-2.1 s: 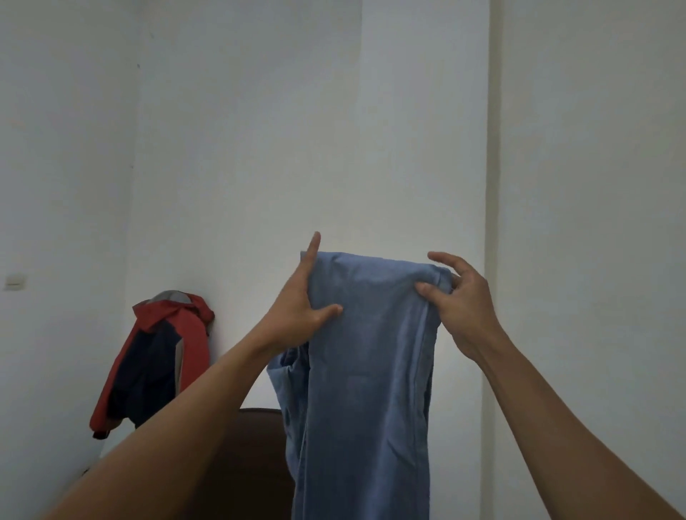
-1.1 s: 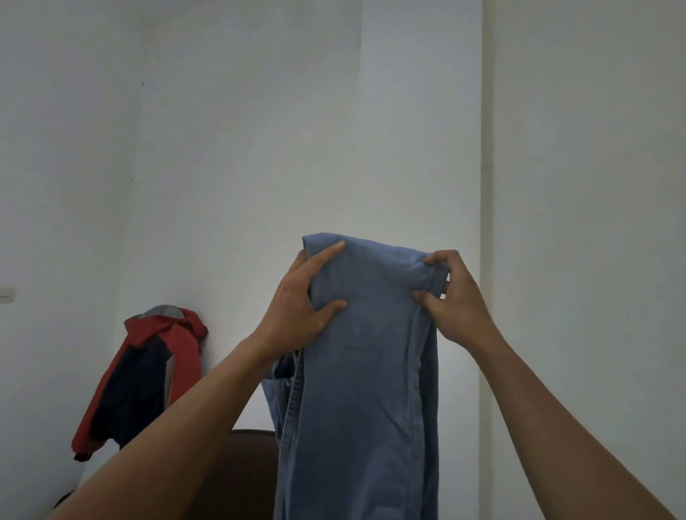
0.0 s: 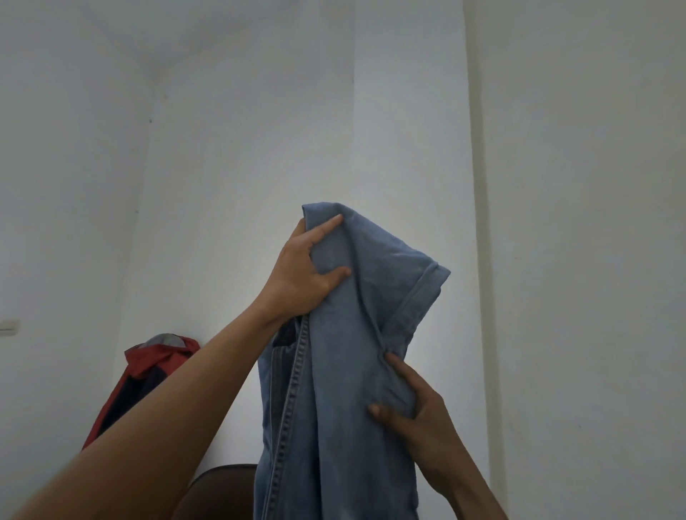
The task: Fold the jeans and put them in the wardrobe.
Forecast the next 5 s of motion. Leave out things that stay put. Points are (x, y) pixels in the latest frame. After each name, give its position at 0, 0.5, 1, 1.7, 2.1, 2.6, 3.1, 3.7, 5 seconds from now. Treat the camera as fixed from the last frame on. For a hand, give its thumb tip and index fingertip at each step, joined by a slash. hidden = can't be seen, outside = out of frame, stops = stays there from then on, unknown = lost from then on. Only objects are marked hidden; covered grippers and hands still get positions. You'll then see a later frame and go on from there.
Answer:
light blue jeans: (345, 365) (341, 372) (345, 357) (336, 391) (350, 436) (358, 413) (332, 421) (344, 438) outside
left hand: (347, 267)/(338, 215) (343, 264)/(332, 216) (353, 246)/(344, 194) (343, 290)/(317, 226) (351, 388)/(337, 341) (329, 406)/(270, 331) (309, 388)/(267, 324) (308, 399)/(273, 342) outside
right hand: (366, 403)/(384, 355) (390, 427)/(385, 406) (409, 417)/(388, 391) (385, 385)/(387, 354) (379, 346)/(381, 319) (388, 322)/(392, 297) (377, 366)/(390, 324) (378, 371)/(373, 348) outside

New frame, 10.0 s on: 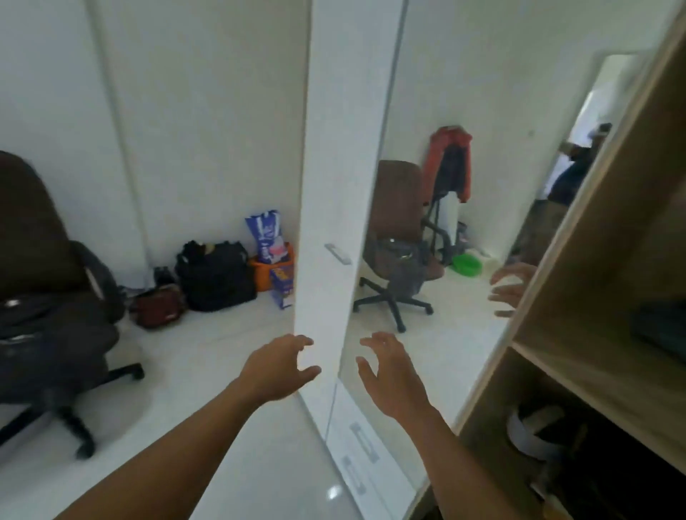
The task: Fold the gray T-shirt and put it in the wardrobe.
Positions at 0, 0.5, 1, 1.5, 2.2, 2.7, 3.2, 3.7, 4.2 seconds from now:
gray Indonesia print T-shirt: (21, 354) (21, 354) (21, 354) (21, 354) (21, 354) (36, 348) (31, 336) (9, 294) outside
left hand: (323, 366)/(313, 337) (78, 395)/(53, 383) (33, 334)/(6, 335) outside outside outside outside outside outside
right hand: (357, 355)/(359, 340) (128, 367)/(135, 350) (67, 314)/(72, 305) (24, 282)/(31, 277) (25, 285)/(31, 287) (41, 299)/(38, 301) (42, 290)/(32, 295) (31, 254)/(22, 254) outside

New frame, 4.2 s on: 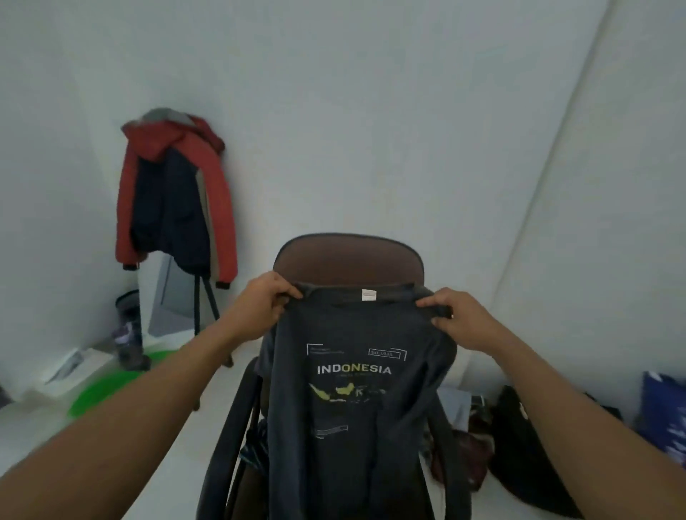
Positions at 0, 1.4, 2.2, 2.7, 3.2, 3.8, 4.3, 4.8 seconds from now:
gray Indonesia print T-shirt: (348, 399) hidden hidden hidden (410, 168) (382, 313) (371, 309) (353, 515)
left hand: (278, 301)/(298, 299) outside outside outside outside (348, 212)/(346, 195) (353, 264)/(352, 255) (337, 472)/(339, 455)
right hand: (436, 320)/(418, 308) outside outside outside (481, 30)/outside (419, 215)/(404, 215) (400, 273)/(388, 278) (391, 468)/(378, 480)

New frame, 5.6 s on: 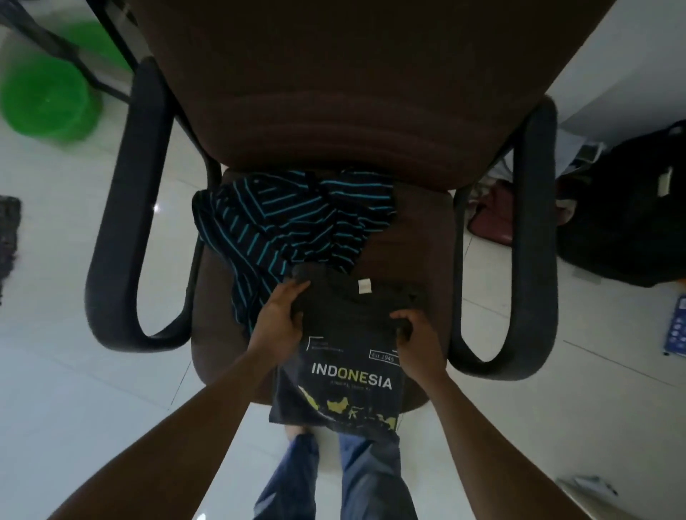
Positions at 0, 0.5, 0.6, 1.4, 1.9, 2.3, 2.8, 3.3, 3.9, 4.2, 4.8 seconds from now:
gray Indonesia print T-shirt: (345, 354) (344, 351) (342, 351) (344, 348) (346, 385) outside outside outside hidden hidden hidden
left hand: (295, 313)/(307, 281) (296, 357)/(297, 347) (283, 356)/(286, 350) (297, 374)/(308, 369) (303, 381)/(307, 357) outside outside unknown
right hand: (402, 329)/(391, 315) (388, 372)/(393, 353) (392, 374)/(391, 359) (367, 375)/(378, 343) (394, 393)/(406, 354) outside outside unknown

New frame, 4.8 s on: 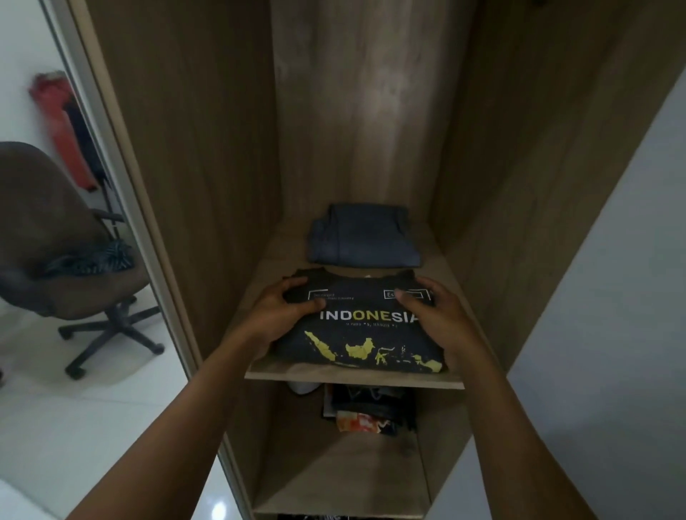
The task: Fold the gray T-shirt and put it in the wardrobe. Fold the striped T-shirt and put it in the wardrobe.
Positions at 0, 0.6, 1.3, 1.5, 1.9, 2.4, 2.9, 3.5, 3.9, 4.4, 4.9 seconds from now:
left hand: (325, 300)/(309, 274) (318, 306)/(304, 277) (325, 265)/(308, 263) (314, 269)/(299, 259) (347, 313)/(343, 288) (355, 310)/(336, 274) (355, 317)/(336, 292) (353, 323)/(331, 307) (237, 427)/(219, 375) unknown
right hand: (396, 292)/(409, 278) (401, 310)/(413, 282) (402, 272)/(407, 270) (412, 279)/(416, 282) (379, 312)/(387, 296) (372, 302)/(397, 286) (374, 313)/(386, 299) (380, 315)/(386, 308) (290, 375)/(299, 354) unknown

